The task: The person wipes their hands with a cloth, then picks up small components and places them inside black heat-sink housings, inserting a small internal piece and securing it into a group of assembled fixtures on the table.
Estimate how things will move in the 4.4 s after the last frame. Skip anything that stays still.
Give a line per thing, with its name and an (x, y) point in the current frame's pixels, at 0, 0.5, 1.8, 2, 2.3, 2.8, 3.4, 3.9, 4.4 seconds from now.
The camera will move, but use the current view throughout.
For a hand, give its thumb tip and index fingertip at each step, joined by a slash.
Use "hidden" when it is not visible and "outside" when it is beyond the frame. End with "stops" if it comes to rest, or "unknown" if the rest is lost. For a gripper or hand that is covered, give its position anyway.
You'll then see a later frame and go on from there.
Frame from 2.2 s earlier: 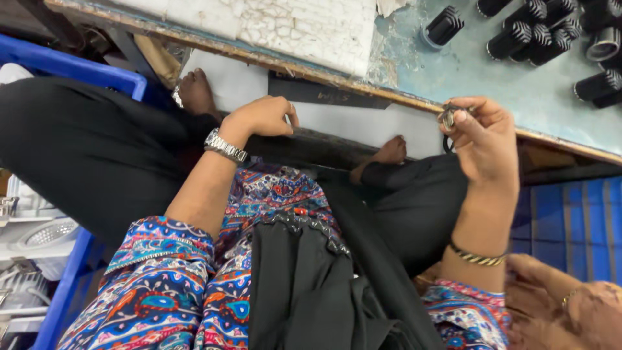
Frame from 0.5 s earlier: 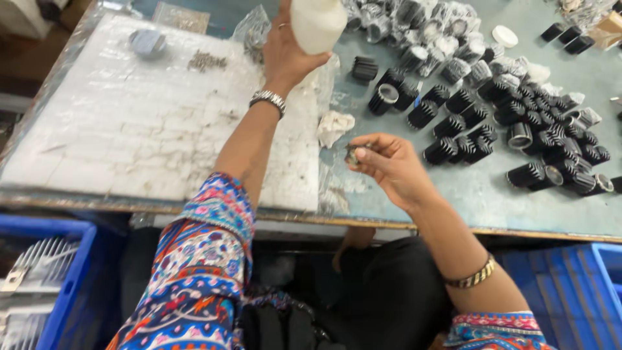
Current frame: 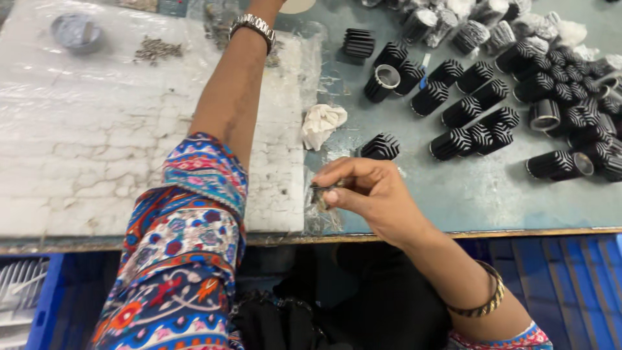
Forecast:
bunch of small metal clips: (323, 193) (318, 206) (354, 137) (327, 122) (319, 141) (334, 151) (325, 153) stops
clear plastic bag of metal parts: (224, 27) (224, 27) (315, 121) (298, 156) (281, 163) (292, 166) (290, 169) (298, 167) (299, 166)
right hand: (330, 198)/(325, 184) (324, 212)/(317, 200) (355, 142)/(356, 126) (336, 128)/(337, 116) (327, 149)/(325, 137) (326, 156)/(339, 148) (332, 156)/(329, 145) (335, 159)/(336, 152) (345, 160)/(338, 138)

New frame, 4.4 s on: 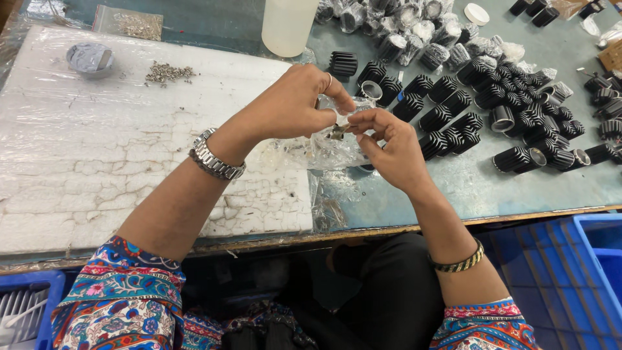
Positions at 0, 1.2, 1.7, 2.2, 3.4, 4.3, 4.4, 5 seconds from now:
bunch of small metal clips: (337, 131) (345, 137) (345, 128) (339, 135) hidden hidden hidden (323, 153)
clear plastic bag of metal parts: (321, 143) (330, 145) (338, 134) (315, 132) (303, 135) (316, 134) (315, 133) (311, 136)
left hand: (324, 114)/(345, 107) (326, 117)/(349, 113) (345, 116)/(358, 90) (292, 176)/(295, 166) (305, 173)/(297, 181) (308, 177)/(300, 178) (307, 175)/(296, 175) (311, 177)/(302, 160)
right hand: (357, 137)/(350, 119) (359, 140)/(358, 122) (360, 143)/(357, 132) (346, 152)/(333, 134) (325, 177)/(312, 142) (322, 179)/(319, 148) (329, 175)/(320, 146) (338, 167)/(330, 138)

